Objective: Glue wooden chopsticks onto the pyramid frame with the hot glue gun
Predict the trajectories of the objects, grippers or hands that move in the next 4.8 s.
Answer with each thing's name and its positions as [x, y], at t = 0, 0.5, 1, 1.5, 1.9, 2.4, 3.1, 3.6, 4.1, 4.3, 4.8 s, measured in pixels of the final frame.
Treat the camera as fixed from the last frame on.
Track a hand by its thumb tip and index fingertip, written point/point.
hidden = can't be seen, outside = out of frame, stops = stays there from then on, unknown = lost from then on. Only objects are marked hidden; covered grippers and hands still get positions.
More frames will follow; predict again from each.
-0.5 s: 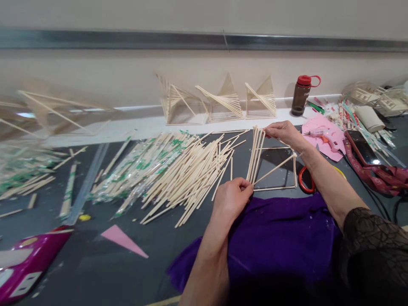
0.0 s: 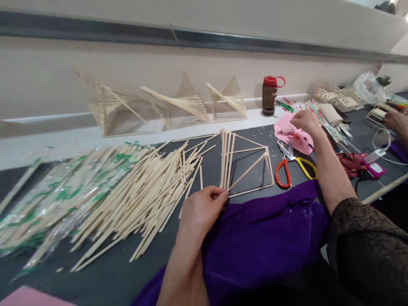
pink hot glue gun: [297, 133] [294, 123] [258, 90] [250, 99] [244, 111] [240, 115] [241, 113] [241, 113] [246, 112] stops

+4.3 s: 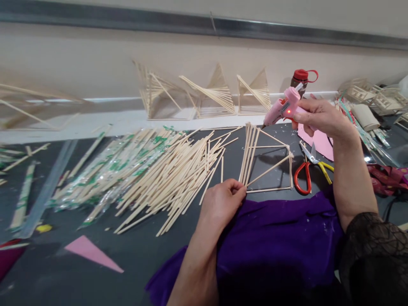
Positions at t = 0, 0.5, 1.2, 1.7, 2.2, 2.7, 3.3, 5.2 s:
pink hot glue gun: [284, 105] [283, 106] [283, 105] [283, 105] [282, 106] [283, 106] [283, 106] [315, 125]
right hand: [287, 112]/[292, 125] [285, 114]/[289, 124] [285, 110]/[288, 124] [285, 112]/[286, 122] [284, 112]/[284, 123] [286, 113]/[287, 125] [284, 111]/[289, 124] [319, 124]/[321, 126]

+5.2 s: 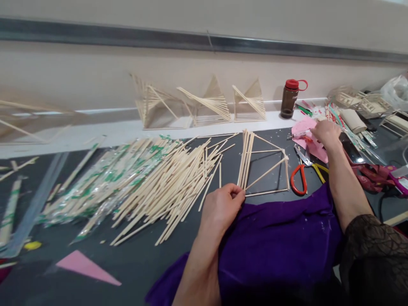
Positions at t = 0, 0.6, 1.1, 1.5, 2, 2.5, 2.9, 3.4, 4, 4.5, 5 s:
right hand: [312, 129]/[313, 130] [252, 129]/[254, 133] [251, 134]/[254, 134] [254, 135]/[256, 135] [252, 135]/[254, 136] [252, 134]/[255, 136] [252, 132]/[254, 135] [251, 132]/[254, 137] stops

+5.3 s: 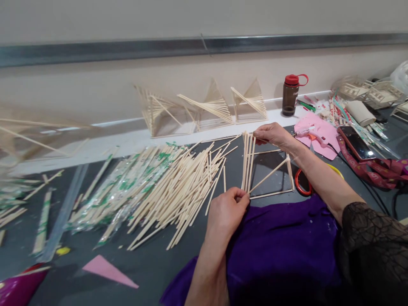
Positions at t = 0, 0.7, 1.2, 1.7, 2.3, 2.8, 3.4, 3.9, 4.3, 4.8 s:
chopstick pyramid frame: [266, 166] [266, 166] [266, 166] [266, 166] [266, 166] [270, 157] [271, 154] [270, 153] [268, 151] [264, 151]
wooden chopstick: [252, 164] [252, 165] [251, 164] [252, 165] [255, 161] [254, 162] [255, 159] [254, 158] [254, 156] [250, 155]
left hand: [245, 196]/[246, 201] [245, 196]/[245, 201] [245, 195]/[246, 201] [246, 196]/[246, 201] [248, 195]/[252, 198] [250, 194]/[252, 193] [250, 191]/[254, 189] [250, 189]/[253, 190] [251, 188]/[254, 188] [249, 186]/[251, 188]
right hand: [251, 134]/[254, 140] [257, 140]/[256, 139] [288, 97]/[288, 102] [258, 134]/[257, 132] [297, 84]/[290, 90] [254, 209]/[259, 215] [254, 188]/[256, 185] [253, 185]/[256, 186] [254, 183]/[256, 185] [250, 181]/[254, 183]

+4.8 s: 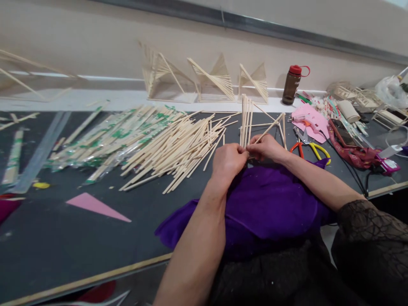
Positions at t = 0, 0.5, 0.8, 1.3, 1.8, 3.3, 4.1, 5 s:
pink hot glue gun: [311, 121] [311, 121] [311, 121] [311, 121] [311, 121] [311, 121] [311, 121] [334, 83]
left hand: [245, 153]/[246, 156] [250, 151]/[251, 154] [254, 151]/[254, 155] [248, 133]/[246, 134] [257, 141]/[254, 140] [263, 142]/[256, 143] stops
right hand: [247, 148]/[251, 149] [250, 146]/[254, 146] [253, 146]/[257, 146] [254, 147]/[258, 147] [254, 146]/[256, 147] [261, 144]/[265, 146] [319, 110]/[318, 113] [337, 94]/[324, 102]

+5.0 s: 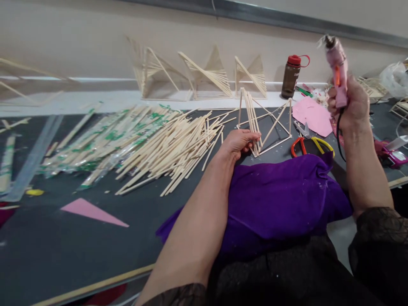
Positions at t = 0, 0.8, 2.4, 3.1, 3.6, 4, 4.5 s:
pink hot glue gun: [338, 68] [289, 124] [291, 119] [290, 121] [291, 118] [291, 118] [307, 102]
left hand: [262, 136]/[257, 139] [261, 136]/[257, 139] [240, 122]/[238, 127] [264, 134]/[262, 138] [265, 139]/[263, 133] [263, 142]/[261, 139] [227, 110]/[224, 125]
right hand: [341, 83]/[327, 91] [296, 136]/[300, 130] [298, 129]/[300, 126] [296, 130]/[296, 126] [297, 128]/[298, 126] [298, 128]/[300, 125] [312, 114]/[311, 112]

